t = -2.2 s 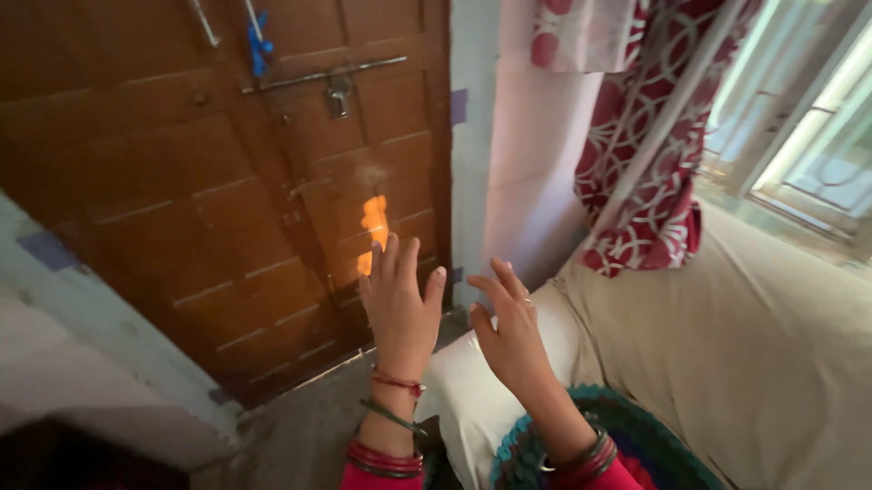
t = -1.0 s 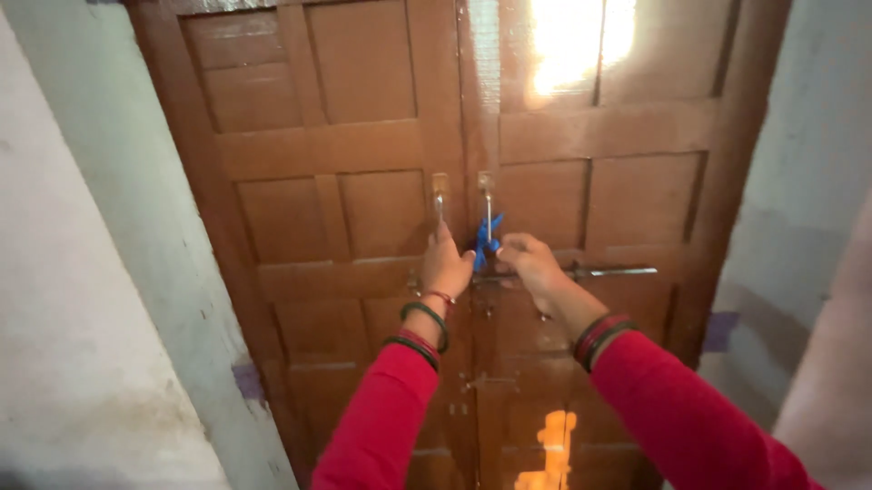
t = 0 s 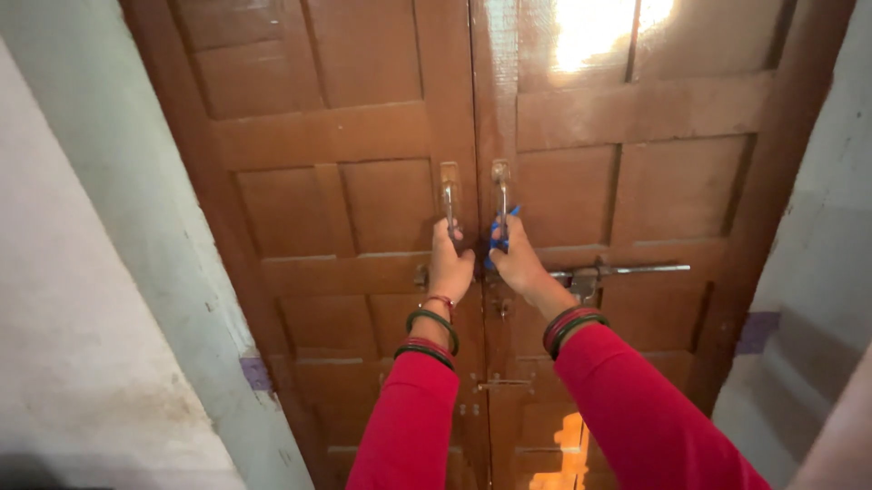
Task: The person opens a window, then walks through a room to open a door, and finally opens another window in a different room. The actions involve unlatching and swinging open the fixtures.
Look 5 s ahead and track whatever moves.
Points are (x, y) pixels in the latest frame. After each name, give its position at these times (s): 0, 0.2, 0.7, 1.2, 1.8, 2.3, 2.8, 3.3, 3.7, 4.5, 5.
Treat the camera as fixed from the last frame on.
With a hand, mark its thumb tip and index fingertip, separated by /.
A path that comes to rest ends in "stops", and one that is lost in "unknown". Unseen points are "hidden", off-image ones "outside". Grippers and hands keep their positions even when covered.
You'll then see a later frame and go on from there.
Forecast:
left hand: (471, 246)/(456, 214) (470, 249)/(454, 220) (476, 256)/(438, 223) (692, 299)/(659, 243) outside unknown
right hand: (467, 232)/(473, 180) (465, 235)/(473, 184) (460, 239)/(480, 178) (707, 324)/(684, 291) outside outside unknown

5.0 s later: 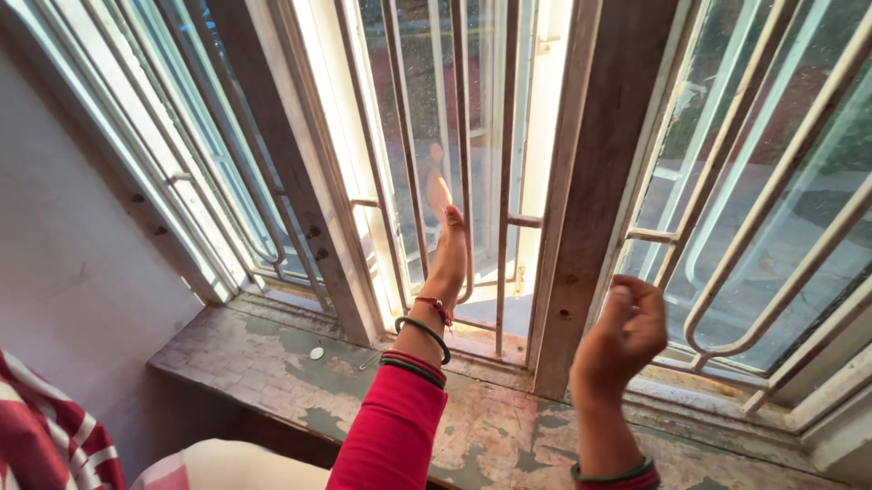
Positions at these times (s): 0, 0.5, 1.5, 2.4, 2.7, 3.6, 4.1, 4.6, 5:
framed glass window pane: (218, 150) (218, 150) (218, 150) (221, 181) (226, 188) (214, 142) (213, 156) (213, 156) (223, 125)
framed glass window pane: (763, 197) (769, 206) (625, 274) stops
left hand: (451, 164)/(440, 141) (545, 263)/(485, 216) (347, 234)/(345, 221) (312, 245)/(336, 267) (315, 255)/(332, 254) (291, 185)/(362, 198) (282, 227)/(307, 226) (338, 238)/(318, 232) (280, 183)/(324, 186)
right hand: (615, 289)/(606, 283) (669, 286)/(660, 281) (506, 311)/(543, 257) (439, 327)/(439, 306) (436, 331)/(437, 307) (442, 331)/(441, 312) (448, 318)/(449, 294) (466, 307)/(467, 283) (457, 322)/(455, 300)

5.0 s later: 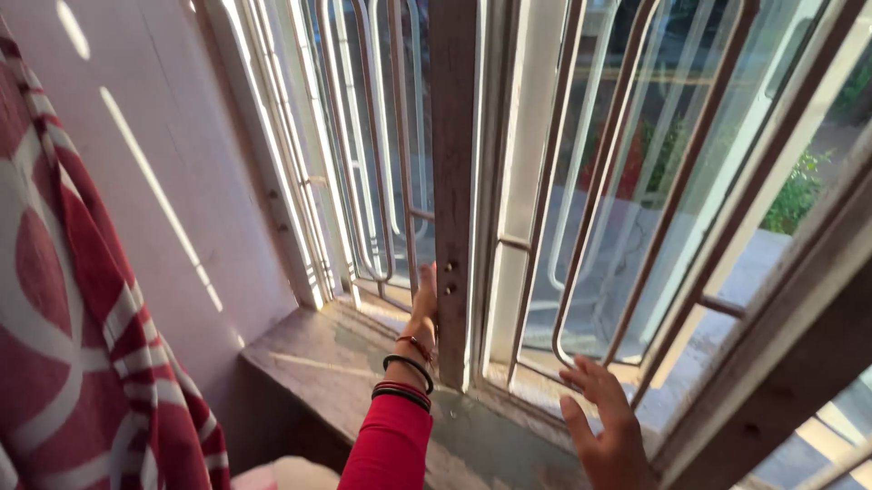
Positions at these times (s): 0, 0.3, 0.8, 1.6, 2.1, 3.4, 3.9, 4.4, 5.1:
framed glass window pane: (375, 150) (387, 140) (401, 238) stops
left hand: (418, 217)/(450, 222) (449, 213)/(484, 227) (427, 262)/(447, 264) (590, 370)/(556, 319) (643, 419)/(585, 349) outside unknown
right hand: (568, 401)/(567, 373) (577, 403)/(576, 381) (585, 386)/(581, 365) (572, 402)/(570, 371) outside/(578, 463) outside outside outside unknown

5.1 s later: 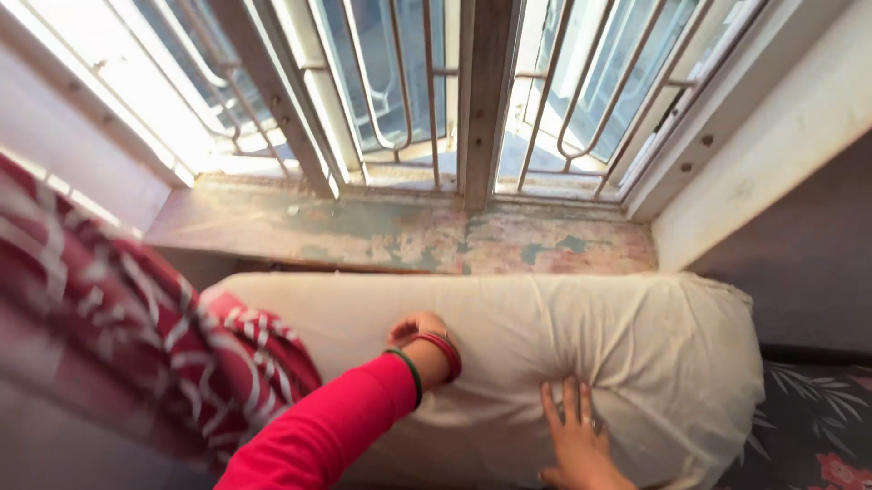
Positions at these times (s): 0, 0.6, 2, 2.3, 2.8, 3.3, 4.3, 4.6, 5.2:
left hand: (404, 384)/(377, 364) (488, 367)/(477, 371) unknown

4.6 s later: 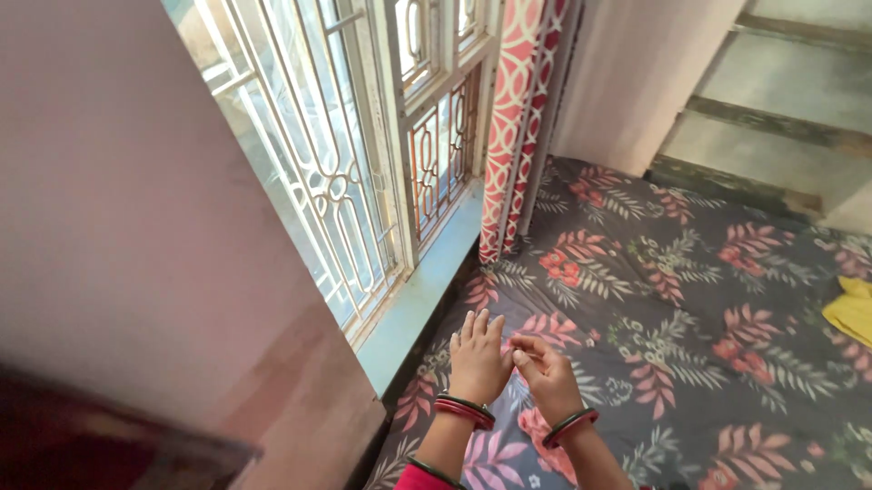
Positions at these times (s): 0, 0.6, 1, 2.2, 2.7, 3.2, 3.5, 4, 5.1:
tall white-framed glass window pane: (307, 163) (307, 163) (307, 163) (322, 217) (312, 227) (202, 27) stops
small coral-pink baby pants: (540, 442) (540, 442) (540, 442) (540, 442) (540, 442) (540, 442) (540, 442) (557, 439) (478, 210)
left hand: (510, 351)/(497, 317) (476, 305)/(467, 286) (424, 265)/(413, 259) (394, 269)/(393, 270) (381, 266)/(362, 267) (422, 311)/(404, 299) (482, 363)/(472, 341) (505, 393)/(505, 377) (478, 206)/(482, 206)
right hand: (517, 355)/(511, 342) (478, 295)/(471, 292) (444, 261)/(439, 261) (423, 303)/(421, 302) (418, 302)/(415, 299) (468, 346)/(464, 342) (527, 410)/(525, 407) (543, 467)/(546, 451) (483, 209)/(479, 190)

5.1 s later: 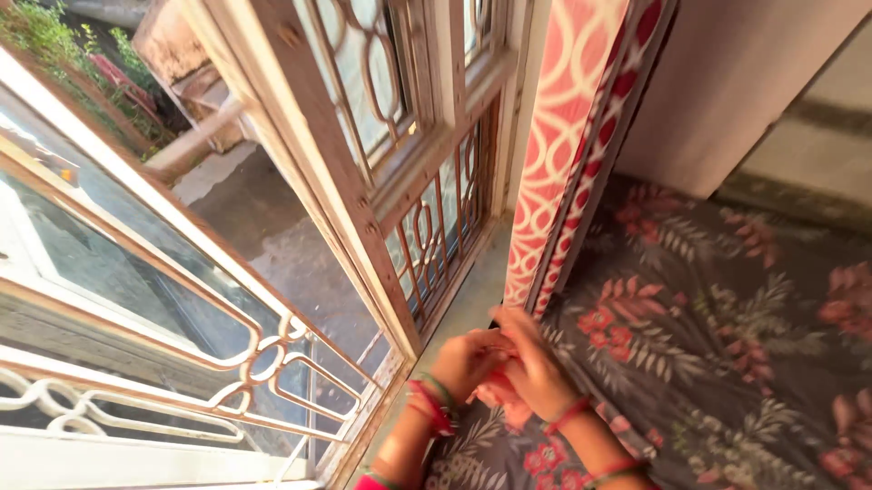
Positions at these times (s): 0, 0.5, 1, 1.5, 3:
small coral-pink baby pants: (501, 385) (352, 315) (217, 130) (263, 170) hidden
left hand: (501, 354)/(507, 350) (323, 286)/(319, 271) (92, 63)/(10, 8) (162, 55)/outside outside
right hand: (508, 359)/(503, 328) (400, 206)/(398, 198) outside (169, 106)/(135, 48) outside

